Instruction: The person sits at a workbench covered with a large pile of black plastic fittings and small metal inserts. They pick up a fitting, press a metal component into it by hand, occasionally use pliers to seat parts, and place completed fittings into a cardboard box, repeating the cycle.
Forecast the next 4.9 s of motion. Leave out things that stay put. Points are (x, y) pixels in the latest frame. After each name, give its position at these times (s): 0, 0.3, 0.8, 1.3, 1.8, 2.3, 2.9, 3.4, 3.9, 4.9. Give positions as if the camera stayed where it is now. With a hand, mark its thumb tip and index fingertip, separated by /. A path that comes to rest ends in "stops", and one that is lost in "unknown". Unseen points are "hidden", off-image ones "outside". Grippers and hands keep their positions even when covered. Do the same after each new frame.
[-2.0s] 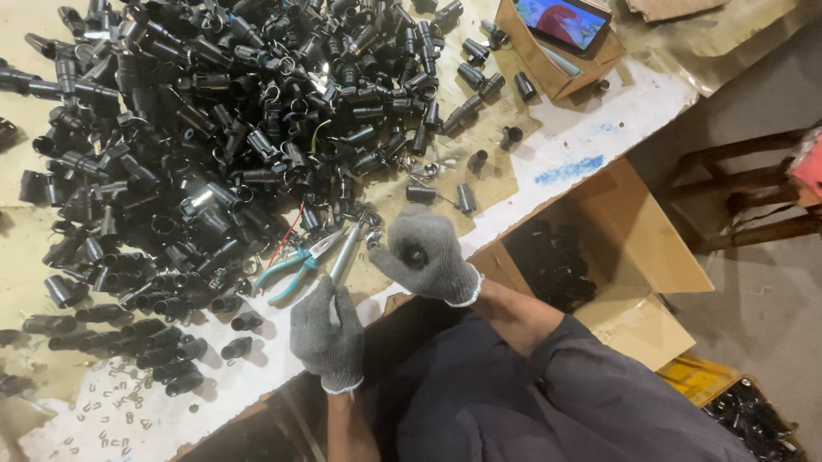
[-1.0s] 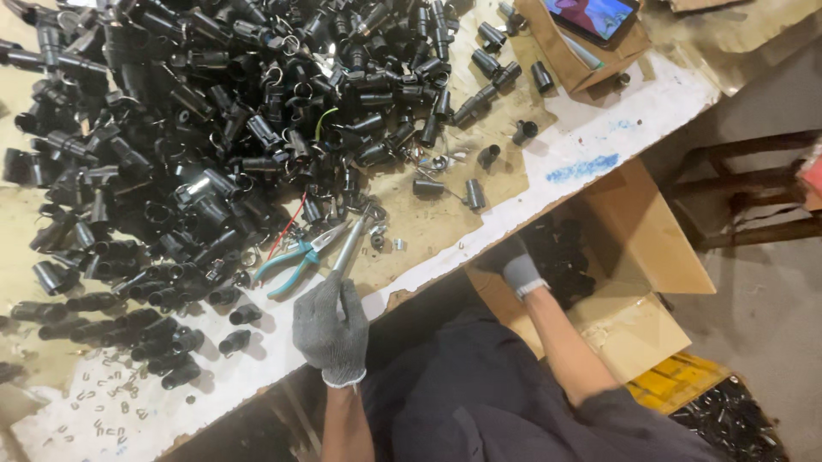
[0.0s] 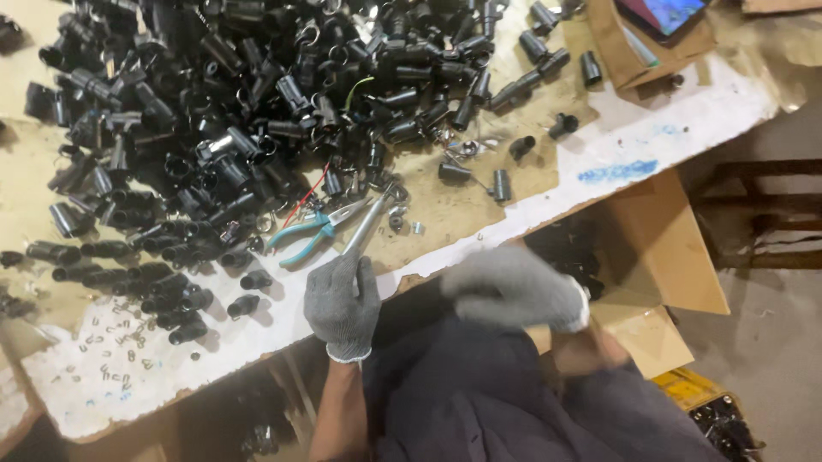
silver pointed metal tool: (363, 227) (369, 225) (372, 224) (369, 227) (370, 224) (370, 224) (373, 224) (373, 224) (371, 227) (334, 242)
black plastic fitting with metal ring: hidden hidden (447, 158) (451, 229) (450, 221) (472, 235) (489, 258) (490, 272) (487, 260) (454, 206)
left hand: (365, 258)/(355, 249) (362, 253)/(353, 244) (373, 254)/(361, 245) (372, 252)/(360, 243) (372, 252)/(360, 242) (372, 253)/(360, 244) (372, 255)/(361, 245) (374, 254)/(361, 244) (373, 253)/(361, 243) (336, 264)/(315, 254)
right hand: (463, 305)/(453, 279) (410, 145)/(413, 107) (443, 178)/(434, 147) (406, 225)/(437, 229) (421, 231)/(452, 202) (431, 227)/(458, 220) (448, 233)/(468, 242) (447, 244)/(468, 248) (449, 229)/(470, 243) (423, 195)/(447, 190)

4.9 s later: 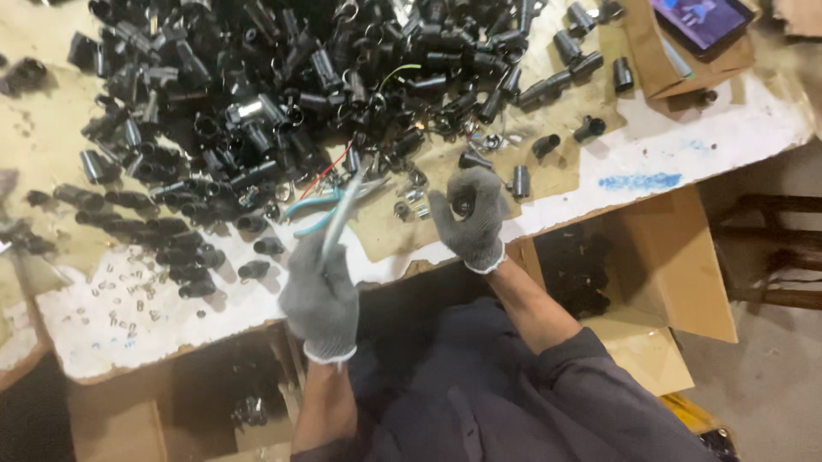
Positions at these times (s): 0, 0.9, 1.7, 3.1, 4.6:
silver pointed metal tool: (339, 221) (441, 268) (457, 256) (453, 259) (445, 251)
black plastic fitting with metal ring: (462, 203) (470, 235) (479, 236) (477, 242) (474, 232)
left hand: (338, 243)/(319, 230) (445, 287)/(428, 272) (449, 302)/(446, 255) (451, 293)/(440, 270) (446, 288)/(439, 250)
right hand: (434, 188)/(458, 186) (437, 206)/(462, 214) (448, 207)/(467, 218) (445, 212)/(465, 220) (445, 198)/(466, 211)

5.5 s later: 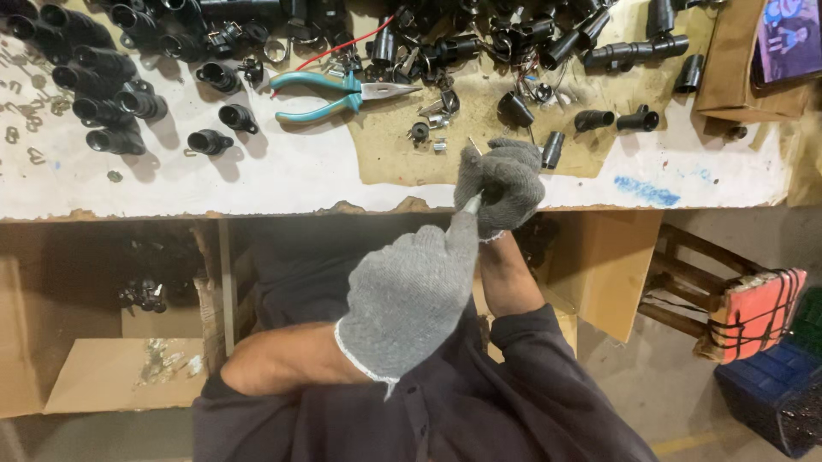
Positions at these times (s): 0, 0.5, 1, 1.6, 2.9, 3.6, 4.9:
silver pointed metal tool: (470, 208) (474, 203) (477, 192) (464, 191) (463, 209) (465, 204) (471, 199)
black plastic fitting with metal ring: (491, 194) (492, 196) (490, 181) (475, 173) (493, 180) (491, 186) (491, 186)
left hand: (454, 252)/(462, 203) (447, 241)/(452, 221) (467, 252)/(480, 204) (449, 215)/(457, 192) (448, 242)/(449, 207) (456, 240)/(450, 207) (447, 245)/(465, 195)
right hand: (457, 146)/(473, 164) (461, 155)/(475, 170) (464, 143)/(483, 156) (445, 137)/(465, 155) (465, 137)/(487, 154) (467, 142)/(480, 158) (466, 145)/(484, 160)

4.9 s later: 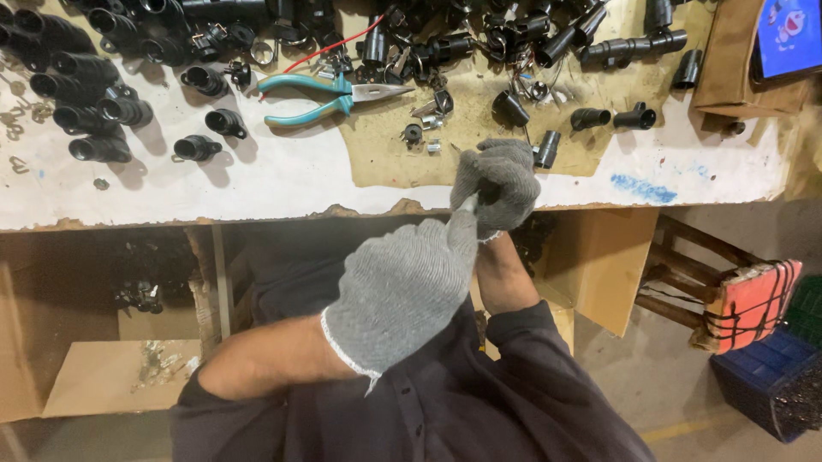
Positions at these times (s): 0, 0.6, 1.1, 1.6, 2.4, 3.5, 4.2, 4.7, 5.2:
silver pointed metal tool: (467, 207) (474, 205) (459, 211) (472, 203) (470, 202) (402, 128) (412, 106) (401, 122) (401, 122)
black plastic fitting with metal ring: (488, 191) (482, 175) (501, 179) (493, 188) (491, 194) (543, 154) (533, 159) (495, 170) (503, 177)
left hand: (443, 253)/(461, 203) (476, 236)/(473, 208) (441, 258)/(444, 217) (448, 260)/(462, 198) (448, 254)/(463, 194) (395, 156)/(388, 126) (402, 136)/(395, 98) (479, 190)/(469, 165) (473, 202)/(465, 187)
right hand: (462, 150)/(480, 165) (459, 138)/(476, 153) (477, 136)/(488, 153) (468, 145)/(486, 165) (467, 151)/(481, 176) (600, 133)/(587, 108) (599, 121)/(570, 87) (542, 157)/(529, 104) (533, 189)/(514, 141)

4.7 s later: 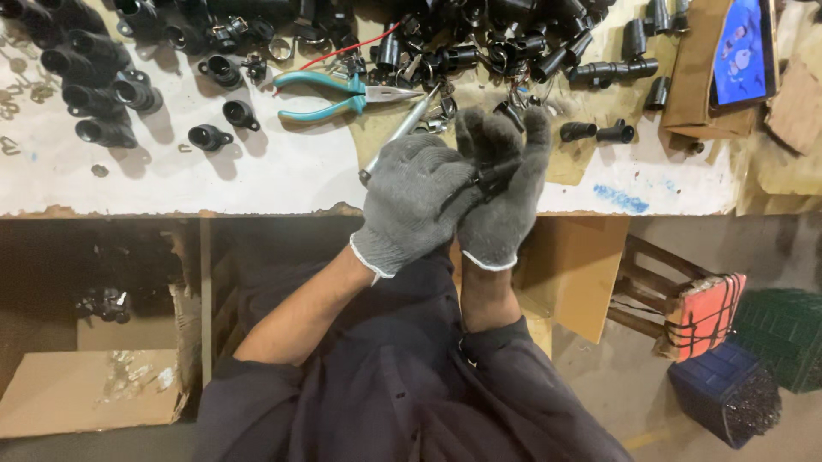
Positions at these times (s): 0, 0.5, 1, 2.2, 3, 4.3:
black plastic fitting with metal ring: (495, 175) (503, 181) (484, 204) (465, 166) (680, 124) hidden
smartphone: (744, 50) (744, 50) (744, 50) (744, 50) (744, 50) (721, 49)
left hand: (480, 194)/(472, 169) (476, 203)/(471, 188) (413, 176)/(400, 136) (379, 145)/(373, 130) (369, 147)/(364, 127) (377, 137)/(374, 119)
right hand: (539, 163)/(525, 116) (532, 193)/(511, 150) (443, 195)/(454, 170) (437, 133)/(446, 151) (685, 97)/(723, 81) (702, 51)/(729, 49)

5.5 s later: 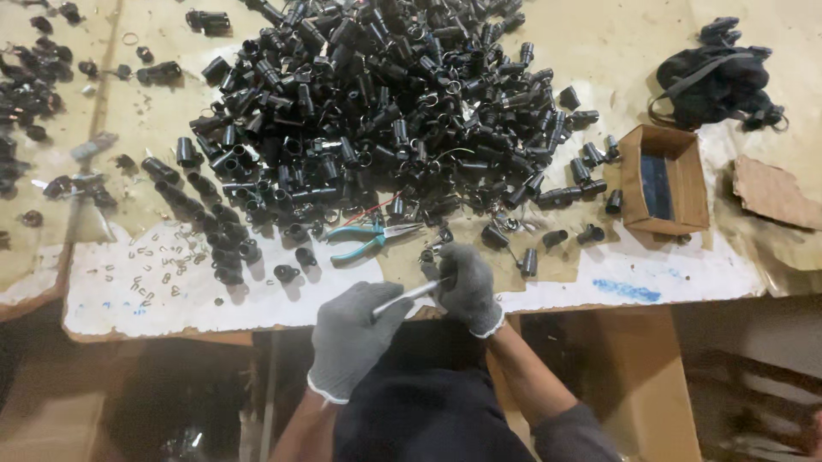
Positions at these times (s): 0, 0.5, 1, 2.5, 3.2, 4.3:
silver pointed metal tool: (408, 296) (420, 297) (445, 311) (451, 301) (432, 295) (455, 306)
black plastic fitting with metal ring: (448, 276) (444, 281) (469, 290) (456, 293) (447, 295) (476, 291)
left hand: (403, 300)/(396, 287) (410, 305)/(402, 304) (445, 327)/(433, 312) (445, 334)/(443, 299) (434, 301)/(436, 292) (446, 344)/(449, 305)
right hand: (432, 264)/(443, 253) (428, 260)/(439, 254) (444, 266)/(465, 263) (438, 272)/(449, 279) (433, 278)/(442, 284) (453, 262)/(472, 269)

